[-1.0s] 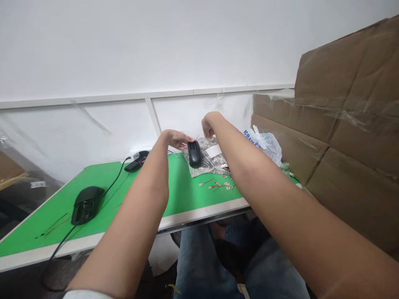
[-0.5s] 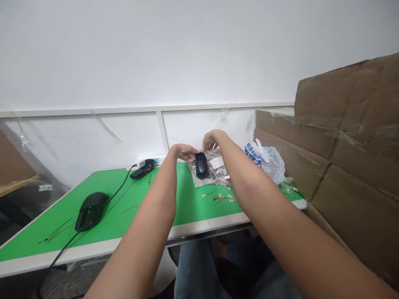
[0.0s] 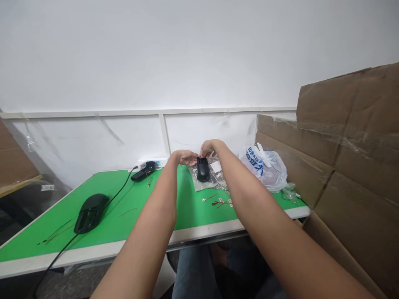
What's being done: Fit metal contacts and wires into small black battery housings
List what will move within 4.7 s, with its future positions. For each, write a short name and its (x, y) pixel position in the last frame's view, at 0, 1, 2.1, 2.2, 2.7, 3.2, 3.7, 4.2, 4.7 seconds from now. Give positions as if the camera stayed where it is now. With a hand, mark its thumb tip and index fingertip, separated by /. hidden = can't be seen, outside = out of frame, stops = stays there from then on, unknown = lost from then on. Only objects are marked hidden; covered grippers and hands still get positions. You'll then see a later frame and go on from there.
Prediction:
black mouse-shaped battery housing: (203, 169) (200, 171) (201, 174) (201, 173) (200, 175) (199, 176) (200, 175) (197, 175) (199, 177)
right hand: (201, 160)/(202, 157) (199, 158)/(198, 159) (201, 160)/(199, 161) (201, 160)/(198, 161) (199, 161)/(198, 161) (198, 161)/(197, 162) (200, 162)/(195, 162) (201, 168)/(193, 163) (204, 166)/(195, 165)

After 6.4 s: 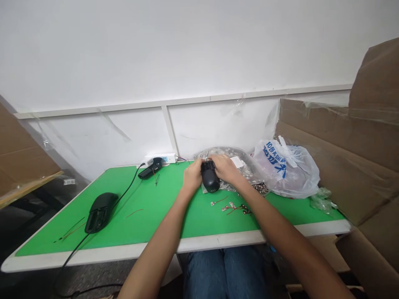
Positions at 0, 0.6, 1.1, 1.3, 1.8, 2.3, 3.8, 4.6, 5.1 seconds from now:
black mouse-shaped battery housing: (209, 176) (209, 177) (209, 176) (208, 177) (204, 178) (204, 178) (189, 152) (202, 158) (201, 158)
left hand: (202, 168)/(205, 164) (200, 169)/(205, 164) (200, 169)/(205, 166) (201, 169)/(205, 166) (202, 170)/(207, 167) (202, 171)/(207, 167) (186, 152)/(203, 159) (197, 156)/(207, 161) (196, 155)/(206, 161)
right hand: (213, 165)/(206, 161) (213, 164)/(207, 165) (213, 165)/(206, 163) (213, 166)/(207, 165) (213, 167)/(208, 166) (213, 168)/(208, 167) (203, 166)/(203, 158) (204, 167)/(201, 166) (203, 168)/(199, 169)

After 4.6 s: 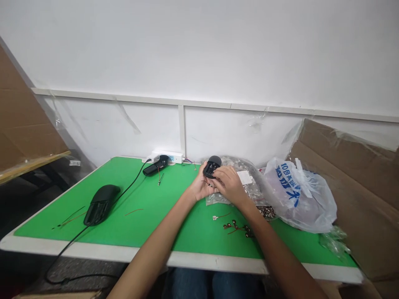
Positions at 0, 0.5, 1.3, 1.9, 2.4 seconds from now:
black mouse-shaped battery housing: (212, 167) (211, 167) (211, 165) (207, 169) (210, 175)
left hand: (206, 163)/(217, 172) (205, 162)/(215, 171) (204, 161)/(220, 170) (201, 163)/(211, 180) unknown
right hand: (213, 179)/(210, 177) (212, 179)/(207, 179) (214, 175)/(221, 157) (204, 187)/(216, 158) (202, 195)/(217, 160)

